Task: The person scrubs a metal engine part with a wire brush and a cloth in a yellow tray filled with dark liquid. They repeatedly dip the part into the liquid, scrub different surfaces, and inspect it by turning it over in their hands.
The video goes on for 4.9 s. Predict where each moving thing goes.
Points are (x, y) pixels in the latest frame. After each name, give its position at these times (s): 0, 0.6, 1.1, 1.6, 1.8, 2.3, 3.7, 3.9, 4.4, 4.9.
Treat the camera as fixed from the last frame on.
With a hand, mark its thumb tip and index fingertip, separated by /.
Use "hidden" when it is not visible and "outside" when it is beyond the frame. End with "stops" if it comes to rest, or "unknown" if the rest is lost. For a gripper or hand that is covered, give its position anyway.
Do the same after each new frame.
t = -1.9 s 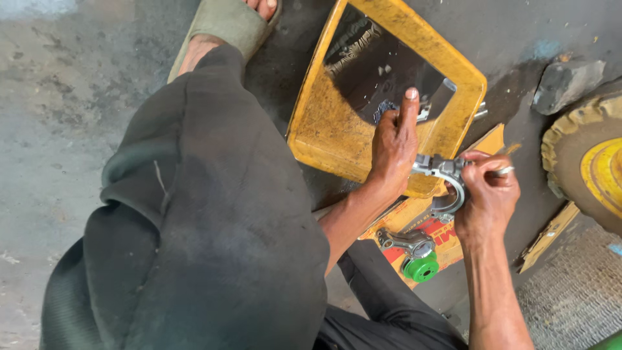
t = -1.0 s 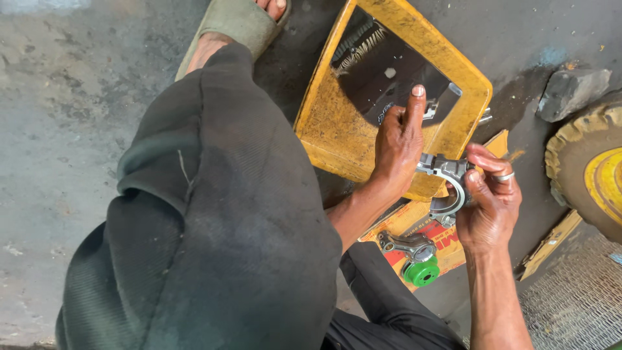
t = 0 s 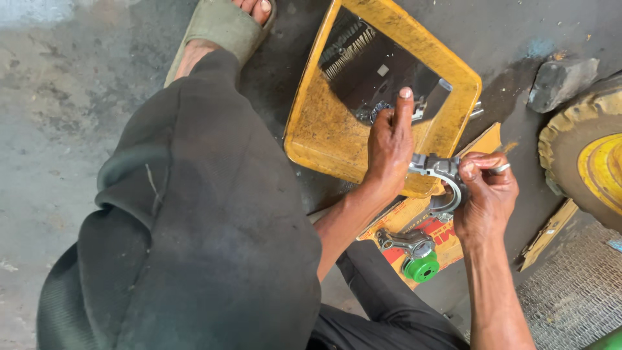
silver connecting rod: (433, 174) (436, 176) (434, 176) (419, 197) (424, 196) (425, 195) (429, 121) (427, 125) (429, 132) (428, 131)
left hand: (410, 92)/(411, 125) (415, 93)/(413, 129) (412, 93)/(414, 131) (425, 126)/(425, 168) (433, 129)/(427, 173) (447, 126)/(427, 164) (419, 138)/(427, 99) (426, 145)/(429, 111) (427, 152)/(432, 120) (426, 152)/(431, 119)
right hand: (465, 162)/(475, 163) (466, 169)/(474, 165) (495, 162)/(477, 157) (468, 166)/(468, 158) (459, 168)/(478, 146) (456, 166)/(469, 149) (415, 140)/(493, 88) (446, 125)/(478, 84) (397, 113)/(401, 95) (367, 108)/(380, 88)

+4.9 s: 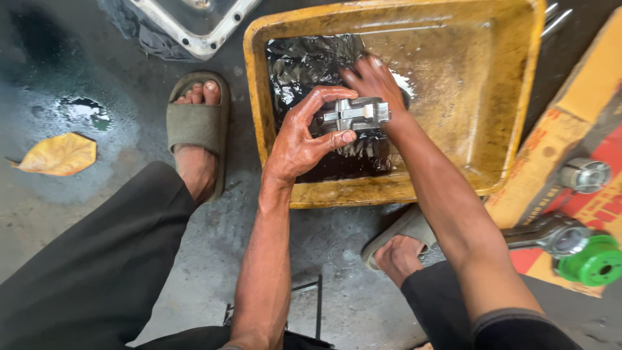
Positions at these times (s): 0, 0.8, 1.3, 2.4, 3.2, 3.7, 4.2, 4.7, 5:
silver connecting rod: (352, 115) (340, 122) (336, 125) (362, 108) (348, 99) (345, 98) (346, 98) (344, 96) (340, 97)
dark metal bolt: hidden (387, 116) (364, 128) hidden (383, 101) (379, 102) (383, 99) (382, 95) (377, 98)
left hand: (359, 141)/(353, 97) (352, 145)/(345, 102) (351, 151)/(344, 106) (360, 134)/(365, 99) (353, 126)/(351, 85) (351, 124)/(351, 83) (349, 127)/(349, 84) (342, 126)/(343, 83) (340, 125)/(341, 82)
right hand: (345, 100)/(346, 73) (408, 119)/(393, 107) (401, 132)/(374, 121) (416, 80)/(420, 84) (385, 77)/(395, 114) (378, 74)/(389, 117) (385, 72)/(397, 115) (386, 73)/(395, 114) (381, 75)/(390, 108)

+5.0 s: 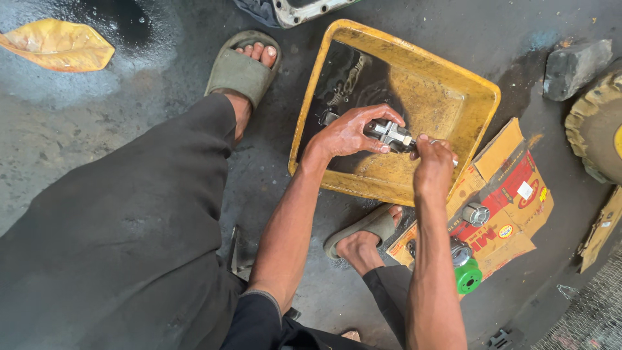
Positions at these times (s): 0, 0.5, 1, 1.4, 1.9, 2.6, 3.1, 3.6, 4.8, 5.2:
silver connecting rod: (389, 134) (388, 135) (386, 133) (386, 132) (386, 132) (387, 131) (391, 134) (390, 142) (381, 137) (362, 150)
small dark blue scrubbing cloth: hidden hidden hidden hidden hidden hidden hidden hidden (410, 160) (433, 148)
left hand: (387, 156)/(401, 126) (388, 157)/(401, 126) (386, 156)/(399, 125) (387, 154)/(398, 123) (386, 155)/(398, 124) (386, 155)/(400, 124) (389, 157)/(403, 126) (358, 158)/(367, 131) (372, 151)/(371, 141) (360, 159)/(355, 149)
right hand: (426, 133)/(415, 156) (425, 133)/(416, 154) (422, 132)/(410, 157) (419, 134)/(409, 157) (419, 133)/(410, 158) (419, 130)/(413, 147) (422, 132)/(417, 142) (435, 143)/(430, 143) (411, 164)/(425, 155) (441, 136)/(436, 136)

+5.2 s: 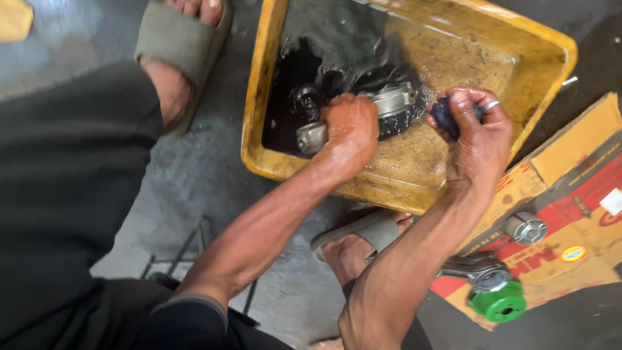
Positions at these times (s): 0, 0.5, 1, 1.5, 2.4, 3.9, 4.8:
silver connecting rod: (362, 115) (359, 112) (356, 111) (355, 110) (354, 110) (354, 110) (366, 131)
small dark blue scrubbing cloth: (449, 115) (444, 98) (442, 97) (444, 101) (445, 92) (387, 141) hidden
left hand: (357, 128)/(353, 114) (362, 124)/(354, 105) (359, 126)/(350, 105) (357, 124)/(349, 105) (361, 119)/(350, 99) (360, 114)/(353, 105) (371, 140)/(368, 129)
right hand: (464, 94)/(457, 94) (443, 97)/(443, 79) (442, 96)/(440, 76) (445, 100)/(439, 82) (535, 47)/(472, 91) (408, 119)/(401, 128) (422, 118)/(408, 103)

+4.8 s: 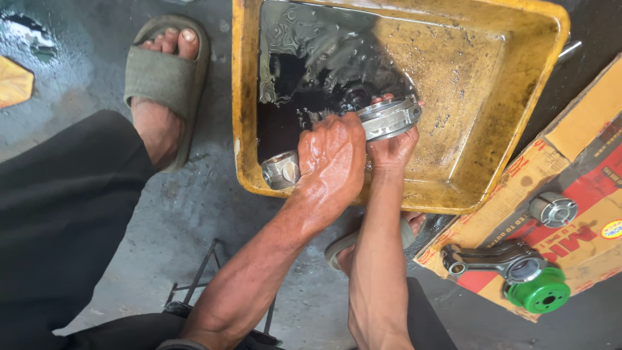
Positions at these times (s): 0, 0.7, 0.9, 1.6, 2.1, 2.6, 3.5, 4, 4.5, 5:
silver connecting rod: (355, 134) (356, 138) (354, 139) (352, 138) (351, 136) (349, 134) (354, 135) (379, 126) (388, 94) (383, 99)
left hand: (354, 144)/(349, 133) (358, 144)/(350, 140) (358, 144)/(350, 141) (354, 145)/(347, 139) (354, 145)/(346, 134) (352, 144)/(345, 135) (356, 146)/(349, 134) (378, 166)/(367, 157) (388, 149)/(373, 126) (396, 155)/(378, 134)
right hand: (418, 107)/(398, 95) (423, 112)/(405, 100) (412, 109)/(400, 99) (424, 113)/(400, 107) (428, 113)/(398, 99) (421, 114)/(401, 99) (422, 115)/(410, 99) (446, 110)/(450, 83) (439, 100)/(438, 62) (423, 110)/(414, 74)

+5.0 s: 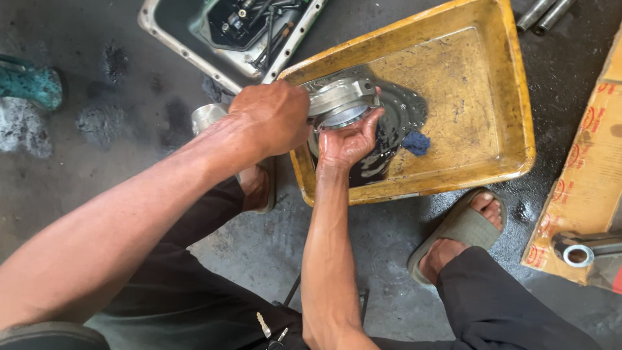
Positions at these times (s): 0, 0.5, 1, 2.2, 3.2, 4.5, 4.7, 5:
silver connecting rod: (311, 103) (312, 106) (313, 105) (311, 106) (308, 102) (311, 92) (311, 92) (309, 88)
left hand: (298, 127)/(289, 118) (303, 128)/(291, 121) (312, 130)/(293, 116) (312, 130)/(294, 119) (310, 129)/(288, 118) (324, 120)/(300, 119) (323, 122)/(299, 127) (321, 115)/(299, 128)
right hand: (384, 113)/(373, 91) (383, 112)/(380, 94) (388, 107)/(378, 91) (389, 104)/(365, 87) (383, 114)/(366, 95) (353, 119)/(346, 105) (355, 116)/(347, 105) (357, 110)/(343, 104)

